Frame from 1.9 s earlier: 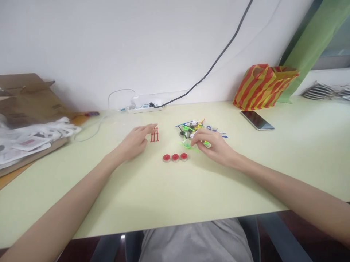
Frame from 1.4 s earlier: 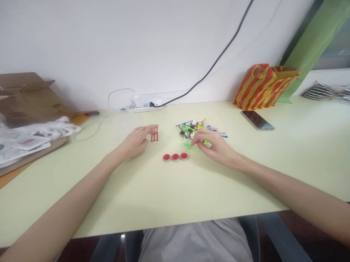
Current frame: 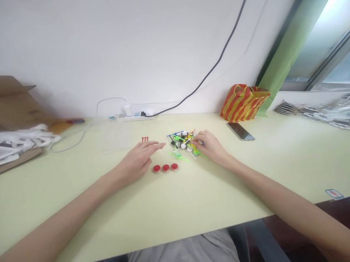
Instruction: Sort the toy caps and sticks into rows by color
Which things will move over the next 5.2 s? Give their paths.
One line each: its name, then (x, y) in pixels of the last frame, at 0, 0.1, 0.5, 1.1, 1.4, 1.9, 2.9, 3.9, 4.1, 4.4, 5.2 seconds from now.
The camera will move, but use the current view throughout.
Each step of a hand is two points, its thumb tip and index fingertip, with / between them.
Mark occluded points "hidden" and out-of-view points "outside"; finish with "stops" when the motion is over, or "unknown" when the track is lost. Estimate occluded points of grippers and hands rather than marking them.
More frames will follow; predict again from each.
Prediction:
red toy stick: hidden hidden hidden (191, 132) (197, 122) (165, 143) (177, 154) (168, 134) (162, 141) (155, 149) (162, 149)
red toy cap: hidden hidden hidden hidden (197, 122) (168, 145) (175, 159) (122, 124) (119, 130) (126, 130) (129, 132)
left hand: (148, 157)/(165, 147) (149, 159)/(167, 148) (147, 156)/(162, 144) (147, 157)/(163, 144) (148, 155)/(162, 144) (170, 147)/(172, 149) (175, 162)/(176, 158) (126, 129)/(123, 126) (123, 133)/(120, 132) (129, 132)/(126, 132) (132, 135)/(129, 134)
right hand: (193, 143)/(192, 146) (197, 140)/(195, 143) (202, 134)/(195, 133) (197, 130)/(194, 130) (204, 120)/(203, 121) (178, 148)/(177, 153) (174, 160)/(180, 158) (173, 136)/(171, 140) (163, 143)/(157, 141) (153, 149)/(158, 147) (163, 146)/(162, 146)

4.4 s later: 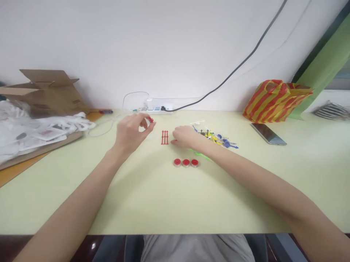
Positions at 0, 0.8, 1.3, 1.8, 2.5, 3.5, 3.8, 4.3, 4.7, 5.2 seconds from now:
red toy cap: (151, 120) (153, 122) (156, 123) (156, 122) (156, 123) (182, 136) (190, 144) (205, 159) stops
left hand: (154, 123)/(150, 122) (156, 125)/(153, 124) (158, 126)/(155, 125) (158, 126)/(155, 124) (158, 126)/(156, 124) (184, 142)/(181, 138) (195, 151)/(189, 147) (180, 143)/(182, 145) (195, 169)/(194, 160) (193, 169)/(194, 163)
right hand: (172, 141)/(176, 140) (182, 139)/(181, 140) (173, 135)/(173, 137) (171, 135)/(170, 137) (171, 135)/(169, 137) (180, 134)/(180, 136) (192, 149)/(190, 145) (209, 157)/(206, 163) (208, 161)/(204, 164) (199, 163)/(197, 157)

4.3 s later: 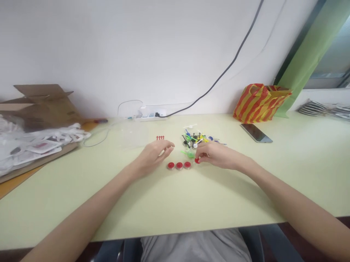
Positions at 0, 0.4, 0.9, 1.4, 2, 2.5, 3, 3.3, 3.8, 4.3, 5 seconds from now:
left hand: (173, 148)/(175, 149) (188, 172)/(187, 163) (187, 172)/(188, 166) (175, 172)/(173, 163) (178, 169)/(177, 167) (178, 170)/(177, 167) (174, 171)/(173, 166) (175, 173)/(175, 166) (176, 173)/(175, 166) (178, 172)/(177, 166) (178, 172)/(180, 164)
right hand: (200, 159)/(198, 165) (200, 163)/(197, 167) (191, 165)/(190, 160) (188, 167)/(187, 161) (189, 169)/(186, 162) (189, 170)/(187, 164) (197, 165)/(196, 165) (193, 165)/(190, 162) (196, 167)/(196, 165) (188, 168)/(187, 166) (190, 171)/(186, 162)

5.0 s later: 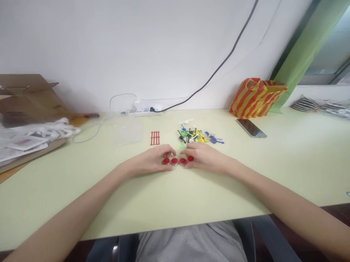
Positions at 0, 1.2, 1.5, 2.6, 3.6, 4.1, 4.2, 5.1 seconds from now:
blue toy stick: hidden hidden hidden (213, 136) (184, 137) (180, 139) (181, 141) (190, 149)
blue toy cap: hidden hidden hidden (213, 136) (187, 140) (182, 143) (183, 145) (188, 151)
left hand: (173, 168)/(175, 159) (168, 148)/(167, 158) (167, 145)/(166, 159) (168, 143)/(165, 151) (191, 145)/(190, 145) (187, 148)/(181, 142) (187, 150)/(182, 144) (191, 157)/(191, 152)
right hand: (185, 167)/(182, 158) (193, 140)/(192, 145) (208, 129)/(201, 128) (217, 136)/(216, 136) (188, 145)/(190, 151) (184, 143)/(182, 141) (184, 144)/(181, 143) (186, 153)/(192, 151)

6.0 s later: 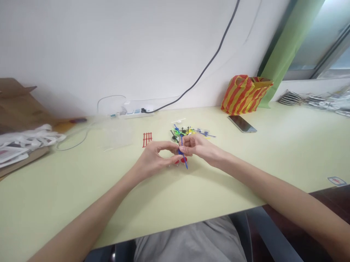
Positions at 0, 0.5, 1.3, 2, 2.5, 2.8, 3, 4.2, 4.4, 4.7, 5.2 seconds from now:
blue toy stick: (183, 151) (181, 149) (190, 139) (161, 144) (162, 142) (161, 140) (160, 141) (156, 140) stops
blue toy cap: (181, 152) (179, 151) (166, 137) (135, 136) (137, 137) (138, 138) (139, 139) (140, 139) (140, 140) (140, 140) (146, 137)
left hand: (183, 158)/(185, 154) (181, 155)/(180, 154) (168, 141)/(168, 137) (137, 139)/(135, 136) (138, 141)/(138, 137) (138, 141)/(139, 137) (140, 142)/(140, 138) (141, 143)/(142, 139) (141, 143)/(142, 139) (141, 143)/(142, 139) (149, 141)/(146, 134)
right hand: (175, 150)/(184, 153) (177, 151)/(182, 149) (185, 140)/(187, 139) (163, 139)/(162, 144) (162, 138)/(161, 142) (160, 138)/(157, 140) (160, 139)/(158, 141) (154, 138)/(154, 139) (154, 138)/(153, 139) (154, 138)/(153, 139) (151, 125)/(149, 128)

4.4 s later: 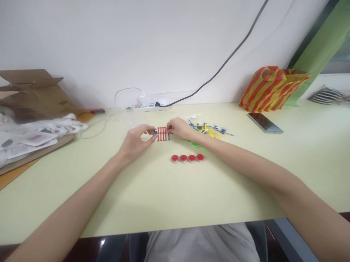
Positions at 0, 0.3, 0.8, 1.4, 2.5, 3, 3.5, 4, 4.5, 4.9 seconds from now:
blue toy cap: (156, 132) (156, 132) (163, 130) (201, 137) (209, 156) stops
blue toy cap with stick attached: (224, 131) (224, 131) (224, 131) (224, 131) (224, 131) (224, 131) (223, 130) (222, 129) (226, 112) (206, 127)
left hand: (157, 135)/(157, 131) (157, 135)/(158, 131) (166, 134)/(163, 126) (185, 140)/(186, 128) (168, 137)/(174, 127) (168, 136)/(174, 127) (168, 136)/(174, 127) (167, 136)/(173, 127) (171, 137)/(176, 129) (183, 140)/(187, 133)
right hand: (168, 131)/(167, 132) (168, 132)/(167, 132) (169, 117)/(166, 120) (205, 137)/(201, 141) (215, 153)/(213, 160) (215, 153)/(212, 160) (222, 129)/(218, 134) (226, 125)/(224, 126) (233, 111)/(228, 113) (206, 125)/(206, 130)

